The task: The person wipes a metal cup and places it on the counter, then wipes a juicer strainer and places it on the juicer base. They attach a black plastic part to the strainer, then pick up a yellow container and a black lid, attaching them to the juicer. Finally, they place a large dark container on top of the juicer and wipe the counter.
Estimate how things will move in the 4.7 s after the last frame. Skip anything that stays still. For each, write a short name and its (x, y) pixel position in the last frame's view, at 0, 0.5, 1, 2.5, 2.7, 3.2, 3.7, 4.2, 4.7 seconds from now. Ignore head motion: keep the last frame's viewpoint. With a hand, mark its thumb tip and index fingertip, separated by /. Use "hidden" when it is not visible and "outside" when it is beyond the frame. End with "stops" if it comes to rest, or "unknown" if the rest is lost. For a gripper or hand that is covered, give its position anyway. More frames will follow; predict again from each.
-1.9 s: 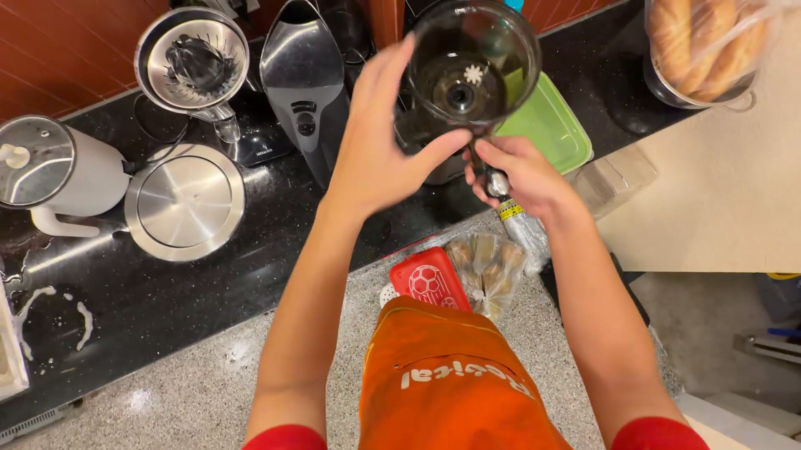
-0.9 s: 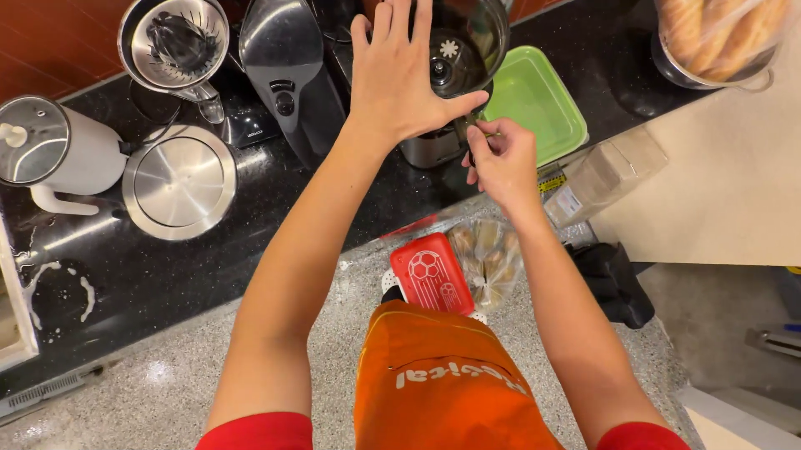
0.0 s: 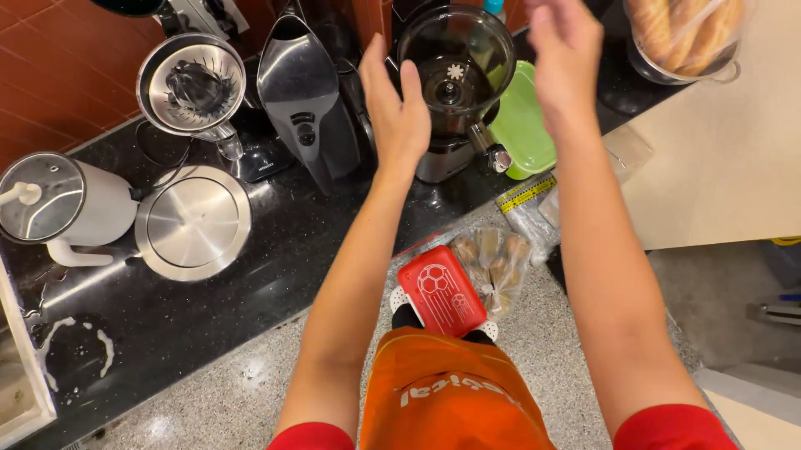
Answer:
left hand: (420, 66)/(390, 39) (410, 71)/(396, 58) (356, 448)/(373, 437) outside outside outside outside outside outside
right hand: (542, 5)/outside (505, 19)/(499, 30) (380, 419)/(379, 429) outside outside outside outside outside outside

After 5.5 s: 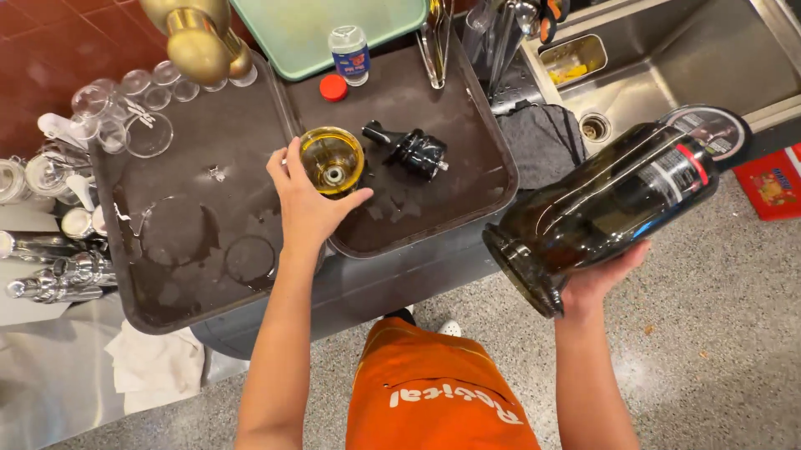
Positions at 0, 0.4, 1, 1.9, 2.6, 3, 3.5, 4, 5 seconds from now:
large dark juicer hopper with flip lid: (603, 210) (584, 212) (554, 219) (600, 253) outside outside outside outside outside
amber juicer strainer basket: (330, 161) (331, 163) (331, 163) (397, 138) outside outside outside outside outside
black juicer auger: (412, 150) (427, 157) (315, 153) (370, 162) outside outside outside outside outside
left hand: (366, 192)/(294, 137) (405, 175)/(421, 134) (314, 188)/(292, 145) (375, 191)/(343, 149) outside outside outside outside outside
right hand: (654, 243)/(625, 192) (634, 241)/(601, 185) (606, 244)/(569, 195) (641, 278)/(594, 240) outside outside outside outside outside

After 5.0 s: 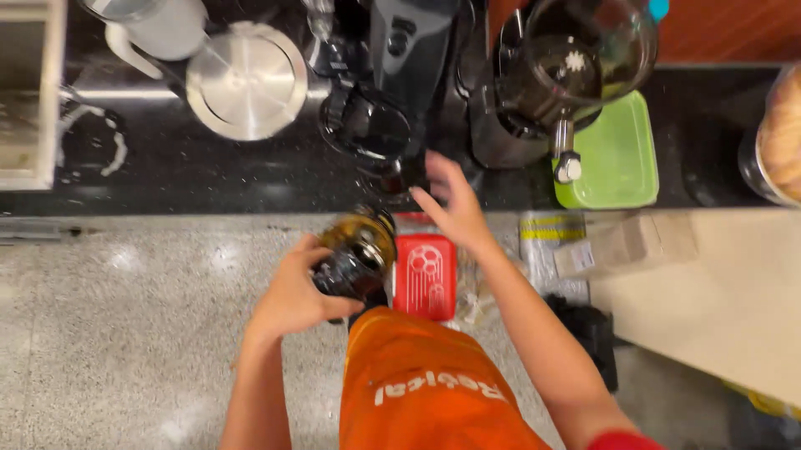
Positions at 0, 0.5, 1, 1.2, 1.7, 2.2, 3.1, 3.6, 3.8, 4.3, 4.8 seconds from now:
amber juicer strainer basket: (363, 241) (537, 294) (592, 258) (587, 211) outside (587, 34) (580, 35) (586, 29) (586, 28) (584, 35) (582, 37)
black juicer auger: (347, 273) (483, 300) (539, 255) (530, 213) (482, 99) (431, 115) (436, 146) (432, 155) (435, 158) (425, 160) (421, 167)
left hand: (356, 308)/(342, 265) (455, 340)/(485, 290) (516, 306)/(541, 251) (519, 273)/(537, 218) (483, 162)/(488, 107) (429, 170)/(439, 124) (433, 193)/(439, 155) (428, 199)/(432, 162) (429, 203)/(435, 168) (422, 204)/(428, 166) (421, 209)/(424, 172)
right hand: (417, 198)/(430, 157) (517, 348)/(549, 253) (570, 300)/(645, 237) (593, 251)/(651, 187) (615, 39)/outside (567, 55)/(596, 65) (579, 83)/outside (570, 82)/outside (562, 68)/outside (584, 88)/outside (568, 89)/outside

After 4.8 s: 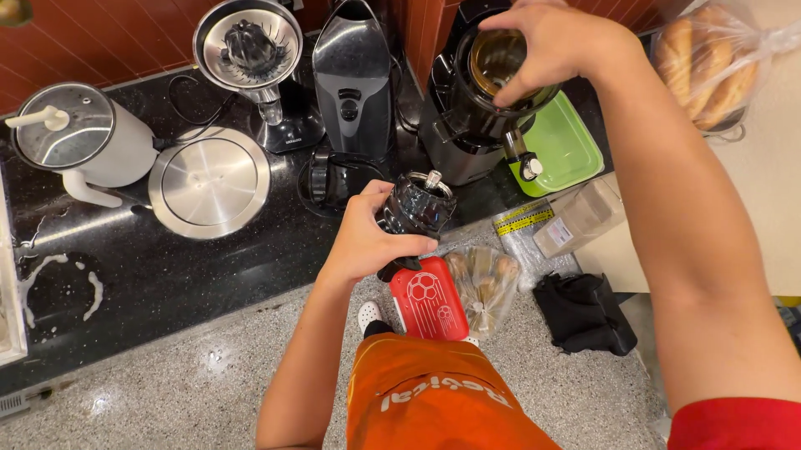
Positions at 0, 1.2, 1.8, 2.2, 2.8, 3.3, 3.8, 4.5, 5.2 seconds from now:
amber juicer strainer basket: (506, 65) (520, 60) (514, 60) (511, 57) (511, 62) (520, 75) stops
black juicer auger: (416, 210) (423, 287) (422, 283) (423, 284) (427, 284) (438, 268) (543, 198) (554, 30) (517, 50)
left hand: (430, 247)/(418, 213) (430, 313)/(424, 297) (426, 308)/(421, 289) (428, 309)/(420, 291) (432, 309)/(426, 292) (449, 300)/(442, 275) (559, 243)/(566, 157) (585, 18)/outside (523, 67)/(526, 10)
right hand: (509, 107)/(479, 33) (523, 85)/(562, 10) (489, 73)/outside (513, 76)/(511, 1) (495, 95)/(516, 20) (515, 96)/(542, 22) (583, 216)/(556, 168) (511, 79)/(556, 13) (521, 91)/(534, 41)

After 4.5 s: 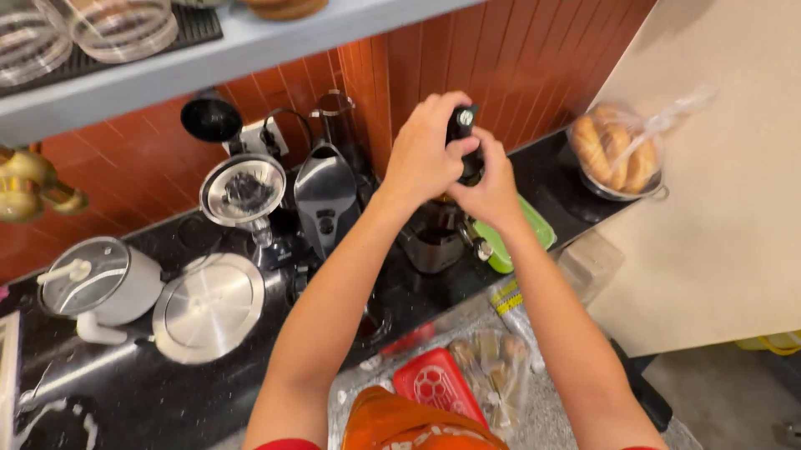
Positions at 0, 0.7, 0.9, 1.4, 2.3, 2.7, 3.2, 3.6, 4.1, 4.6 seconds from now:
black juicer auger: (464, 148) (447, 161) (448, 164) (455, 164) (451, 174) (450, 178) (445, 174) (446, 174) (445, 172) (439, 169)
left hand: (472, 142)/(465, 105) (451, 173)/(443, 137) (451, 172)/(444, 135) (479, 143)/(456, 134) (469, 115)/(467, 143) (479, 123)/(459, 159) (488, 144)/(468, 161) (489, 152)/(468, 163) (485, 133)/(476, 149) (308, 311)/(303, 297)
right hand: (441, 185)/(461, 137) (456, 190)/(456, 155) (458, 187)/(457, 150) (450, 187)/(452, 155) (477, 163)/(468, 141) (474, 167)/(471, 143) (475, 166)/(471, 145) (476, 164)/(473, 145) (474, 162)/(471, 145) (390, 271)/(384, 258)

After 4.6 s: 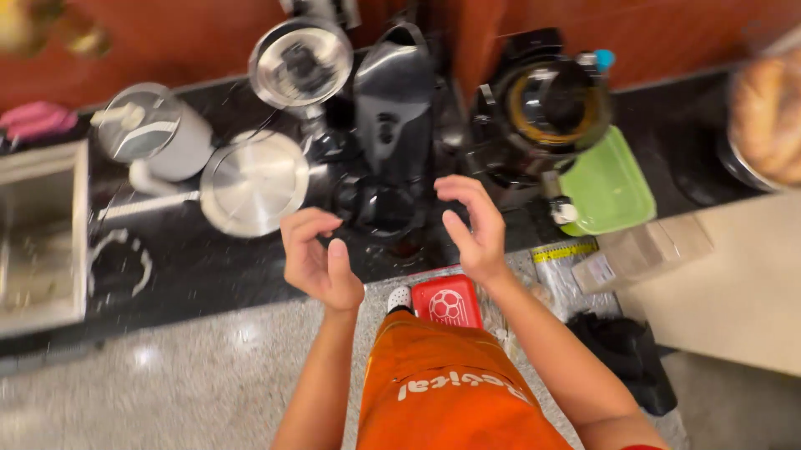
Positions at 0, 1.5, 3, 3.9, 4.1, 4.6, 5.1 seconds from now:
large dark juicer hopper with flip lid: (388, 212) (587, 21) (553, 50) (571, 59) (572, 62) (570, 76) (562, 60)
left hand: (351, 237)/(348, 219) (626, 72)/outside (563, 136)/(512, 59) (533, 140)/(516, 65) (532, 138)/(514, 72) (493, 155)/(482, 111) (489, 177)/(474, 142)
right hand: (451, 210)/(448, 193) (631, 47)/outside (539, 82)/(607, 16) (541, 59)/(638, 16) (546, 73)/(637, 20) (543, 80)/(604, 47) (542, 97)/(619, 38)

